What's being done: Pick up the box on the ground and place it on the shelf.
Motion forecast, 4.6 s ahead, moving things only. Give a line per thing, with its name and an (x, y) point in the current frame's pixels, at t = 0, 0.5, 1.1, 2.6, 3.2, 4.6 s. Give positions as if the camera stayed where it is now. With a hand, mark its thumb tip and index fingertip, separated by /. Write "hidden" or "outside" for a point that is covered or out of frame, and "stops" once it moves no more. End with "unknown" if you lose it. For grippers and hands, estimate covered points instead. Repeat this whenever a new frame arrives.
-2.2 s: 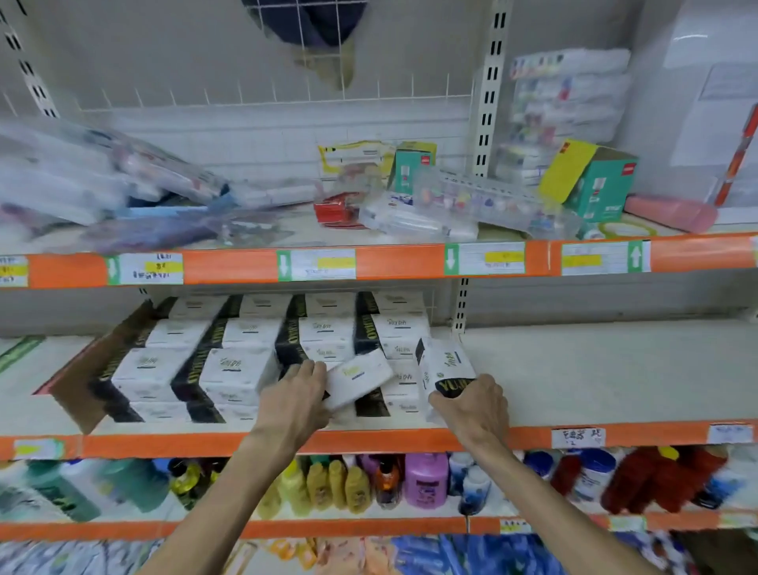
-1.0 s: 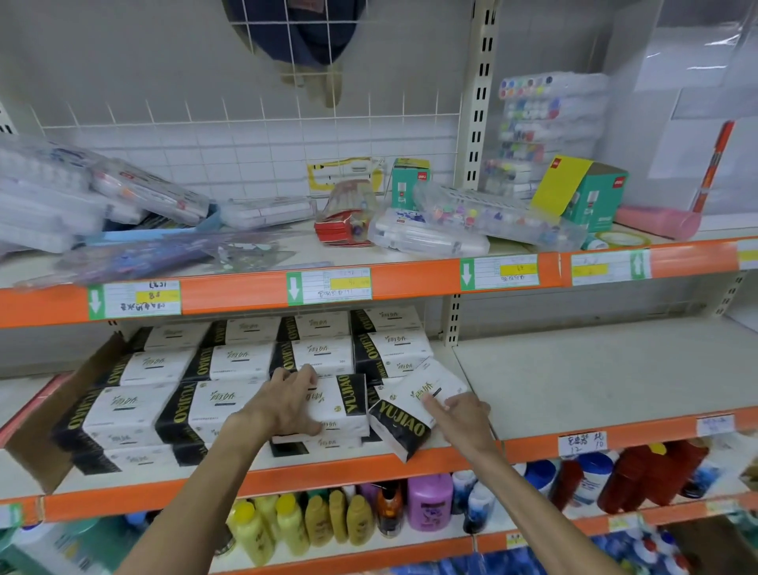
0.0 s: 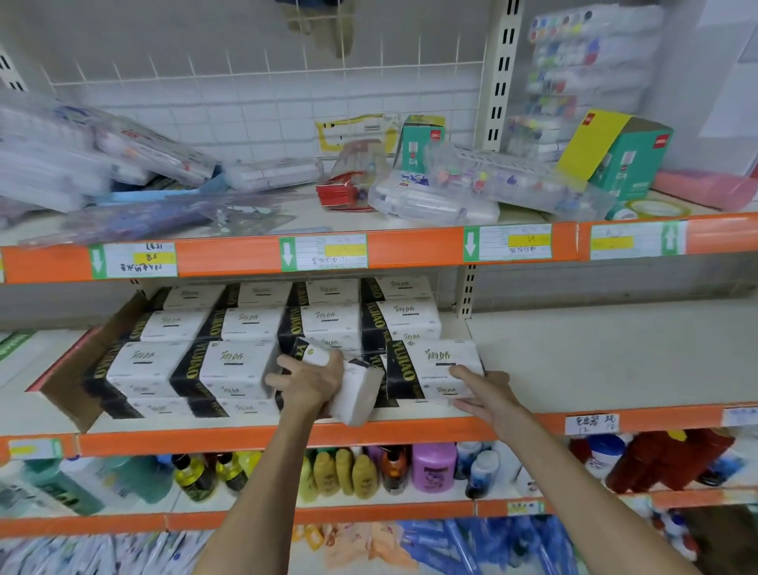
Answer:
white and black tissue pack: (338, 379) (337, 360) (318, 360) stops
white and black tissue pack: (434, 369) (429, 366) (402, 357) (393, 352) stops
left hand: (335, 354)/(280, 362) (346, 373)/(306, 360) (293, 373)/(289, 351) (556, 471)/(565, 468) outside outside
right hand: (445, 369)/(456, 371) (444, 360)/(460, 365) (414, 348)/(446, 352) (628, 458)/(629, 463) outside outside

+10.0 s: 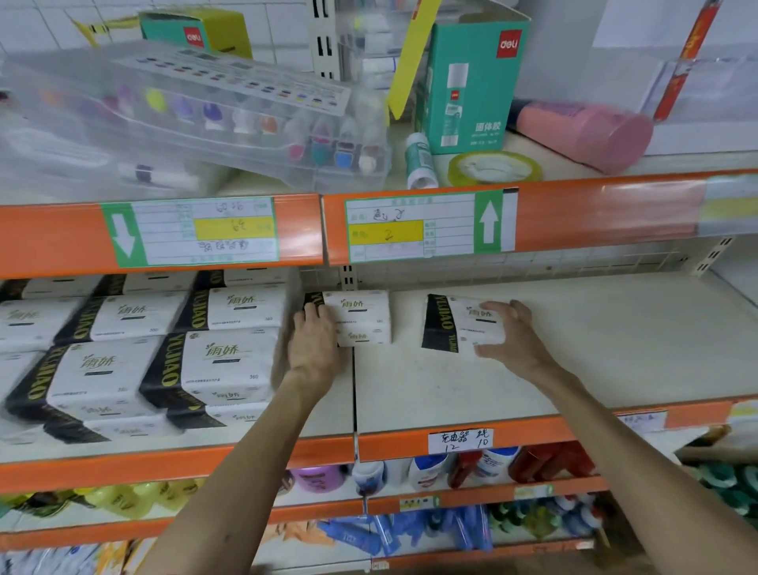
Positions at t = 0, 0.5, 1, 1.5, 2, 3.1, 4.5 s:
white and black tissue pack: (464, 325) (425, 307) (423, 299) (421, 304) (420, 303) (430, 302) (430, 302)
left hand: (318, 331)/(321, 310) (317, 320)/(319, 303) (324, 318)/(318, 300) (326, 317)/(318, 302) (321, 327)/(319, 305) outside/(578, 570) outside
right hand: (479, 351)/(483, 307) (442, 329)/(435, 289) (442, 322)/(436, 280) (449, 319)/(435, 286) (446, 317)/(437, 281) outside outside

